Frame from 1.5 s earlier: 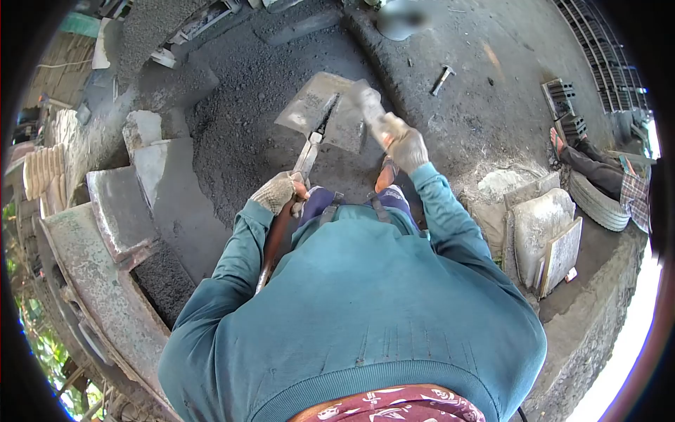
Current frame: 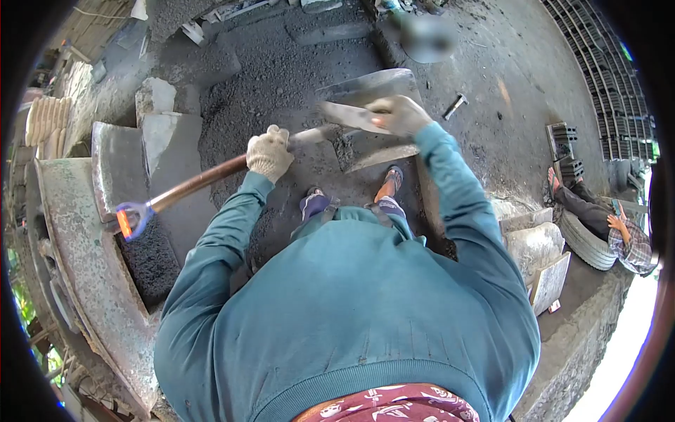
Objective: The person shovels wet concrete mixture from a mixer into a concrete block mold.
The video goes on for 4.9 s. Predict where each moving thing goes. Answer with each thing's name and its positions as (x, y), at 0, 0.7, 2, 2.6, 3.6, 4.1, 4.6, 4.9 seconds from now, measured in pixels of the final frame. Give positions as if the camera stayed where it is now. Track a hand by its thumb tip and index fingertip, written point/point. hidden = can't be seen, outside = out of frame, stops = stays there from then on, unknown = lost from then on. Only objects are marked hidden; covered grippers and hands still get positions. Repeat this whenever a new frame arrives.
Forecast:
shovel with wooden shaft and blue D-handle: (258, 156) (225, 127) (232, 131) (247, 107) (342, 31) (283, 22) outside outside
flat metal scraper blade: (353, 117) (386, 106) (387, 91) (411, 136) (470, 152) stops
left hand: (286, 155)/(283, 141) (239, 131)/(237, 113) (249, 138)/(248, 121) (262, 114)/(262, 93) (379, 16)/(375, 6) outside outside outside
right hand: (380, 119)/(373, 110) (391, 112)/(381, 98) (393, 102)/(392, 90) (413, 131)/(408, 122) (463, 140)/(469, 145) (426, 149)/(422, 149) (370, 82)/(369, 86) outside

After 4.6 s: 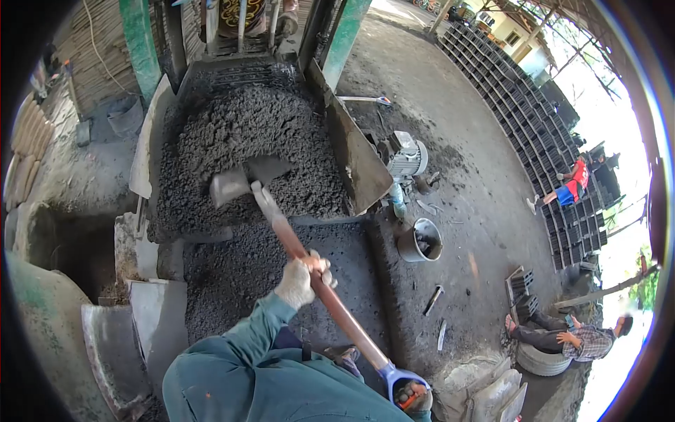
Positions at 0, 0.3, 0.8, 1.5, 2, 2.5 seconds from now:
shovel with wooden shaft and blue D-handle: (306, 264) (285, 222) (365, 278) (370, 286) (389, 299) (372, 342)
left hand: (320, 264)/(314, 264) (279, 175)/(278, 182) (400, 297)/(389, 303) (363, 251)/(357, 250) (374, 248)/(369, 257) (407, 358)/(401, 360)
right hand: (416, 386)/(415, 389) (385, 354)/(377, 359) (440, 395)/(436, 398) (441, 397)/(437, 401) (445, 385)/(441, 382) (433, 421)/(433, 420)

